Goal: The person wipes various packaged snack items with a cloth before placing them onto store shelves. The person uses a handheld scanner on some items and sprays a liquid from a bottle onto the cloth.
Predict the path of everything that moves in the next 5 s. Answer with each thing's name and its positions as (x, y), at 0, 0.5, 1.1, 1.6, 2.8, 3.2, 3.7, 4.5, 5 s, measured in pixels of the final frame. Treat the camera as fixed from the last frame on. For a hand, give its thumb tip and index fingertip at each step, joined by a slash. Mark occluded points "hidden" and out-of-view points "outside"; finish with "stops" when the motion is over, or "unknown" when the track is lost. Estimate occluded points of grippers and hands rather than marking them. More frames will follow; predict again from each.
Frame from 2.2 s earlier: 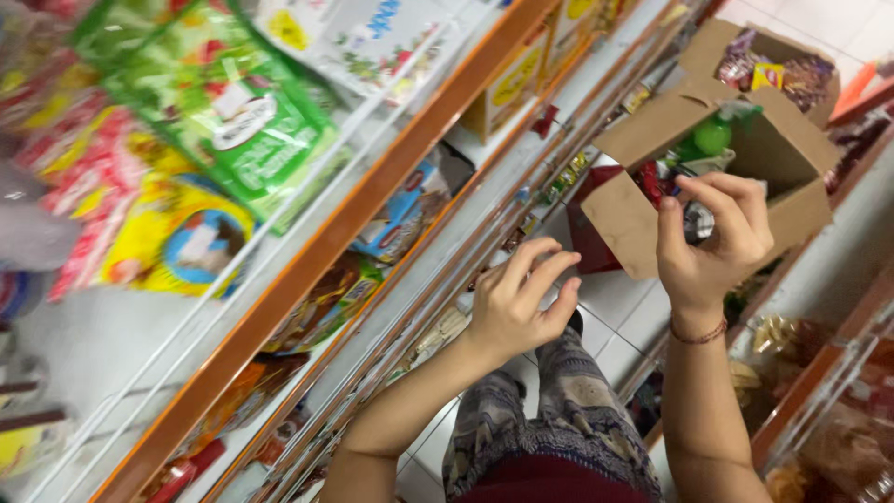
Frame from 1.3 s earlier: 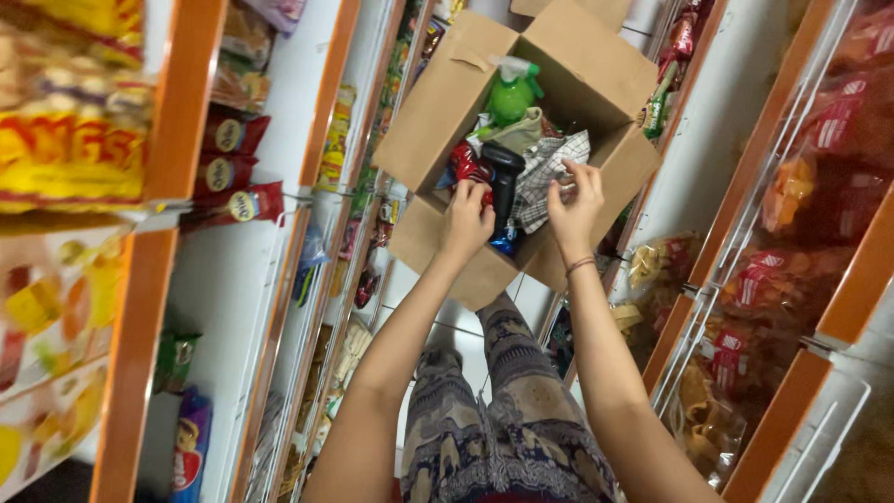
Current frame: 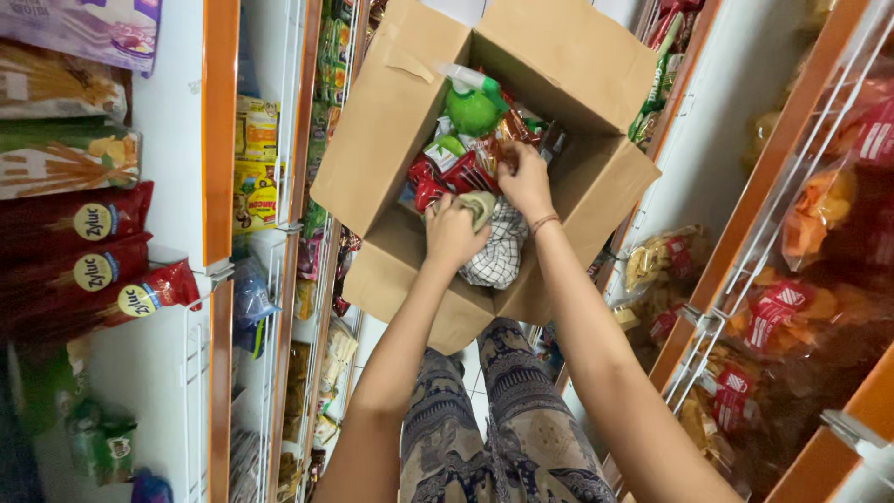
open cardboard box: (486, 168) (486, 168) (486, 168) (486, 168) (493, 169) (494, 185) (495, 201) (495, 219) (511, 171)
olive green cloth: (476, 208) (470, 231) (468, 224) (436, 197) (529, 79) stops
bunch of brown-orange snack packets: (508, 137) (526, 133) (515, 133) (514, 134) (560, 127) stops
left hand: (488, 229)/(475, 214) (480, 253)/(469, 239) (474, 246)/(461, 231) (439, 196)/(423, 198) (439, 254)/(378, 257) (418, 253)/(384, 229) (402, 205)/(372, 166) (390, 260)/(386, 240) (368, 188)/(366, 175)
right hand: (503, 162)/(504, 147) (466, 188)/(481, 142) (510, 157)/(539, 125) (537, 150)/(534, 143) (572, 124)/(584, 72) (592, 130)/(589, 119) (598, 200)/(619, 193) (599, 218)/(605, 213) (640, 172)/(649, 176)

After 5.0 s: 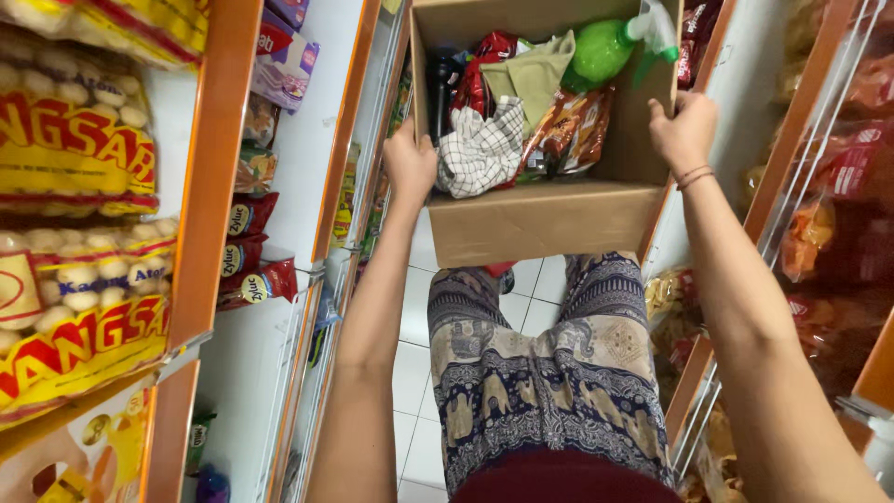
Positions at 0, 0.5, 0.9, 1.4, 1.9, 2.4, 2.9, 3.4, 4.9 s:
open cardboard box: (542, 109) (540, 79) (543, 58) (561, 8) outside outside outside outside outside
left hand: (422, 134)/(419, 123) (424, 107)/(424, 78) (436, 99)/(438, 80) (456, 58)/(454, 38) (462, 22)/(461, 3) (464, 31)/outside (460, 106)/(449, 66) (466, 149)/(455, 99) (480, 76)/(466, 79)
right hand: (651, 101)/(659, 104) (652, 68)/(662, 67) (633, 73)/(640, 74) (637, 46)/(643, 52) (630, 38)/(634, 41) (630, 38)/(644, 25) (611, 66)/(629, 41) (570, 93)/(578, 65) (525, 87)/(526, 82)

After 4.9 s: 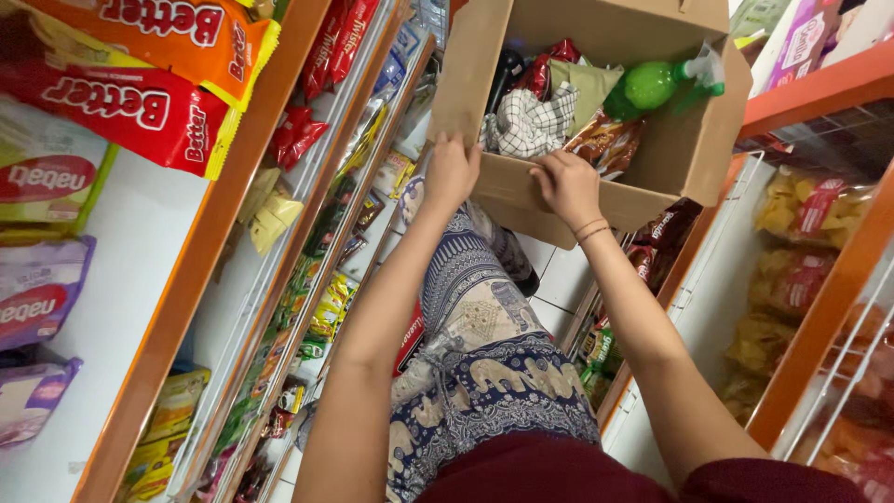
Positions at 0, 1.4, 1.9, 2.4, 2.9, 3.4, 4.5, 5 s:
open cardboard box: (594, 105) (555, 107) (532, 148) stops
green spray bottle: (659, 84) (659, 84) (659, 84) (617, 85) (600, 83) (499, 122) (267, 402) (225, 453)
white checkered cloth: (532, 122) (508, 119) (550, 151) (554, 170) (543, 172) (554, 191) stops
left hand: (477, 145)/(460, 143) (490, 146)/(488, 103) (547, 159)/(568, 130) (587, 115)/(612, 71) (576, 117)/(597, 89) (509, 144)/(477, 142) (285, 319)/(252, 323) (252, 353)/(223, 363)
right hand: (534, 171)/(537, 163) (511, 189)/(521, 183) (557, 156)/(563, 125) (559, 179)/(548, 153) (547, 186)/(546, 151) (495, 226)/(519, 135) (373, 370)/(329, 312) (349, 396)/(292, 337)

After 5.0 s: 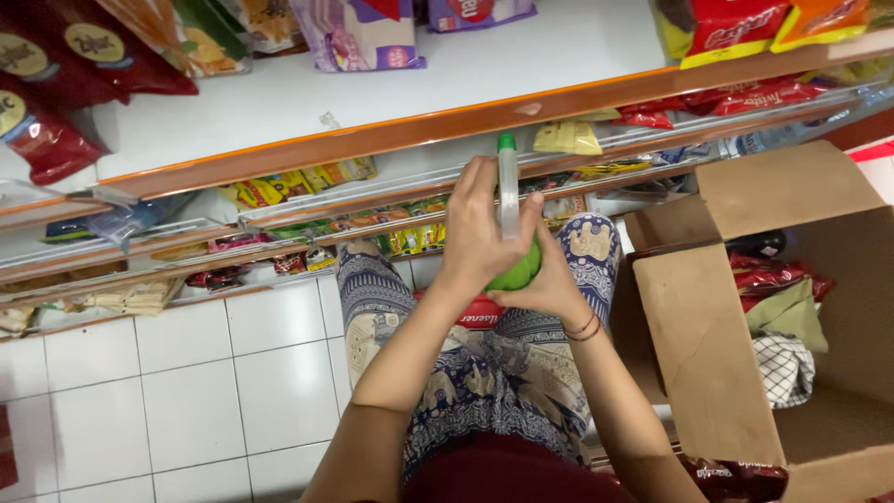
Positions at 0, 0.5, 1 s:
green spray bottle: (511, 245) (414, 249) (315, 241)
left hand: (539, 194)/(507, 172) (427, 194)/(402, 180) (317, 187)/(296, 182)
right hand: (493, 295)/(516, 209) (432, 302)/(434, 213) (357, 297)/(347, 214)

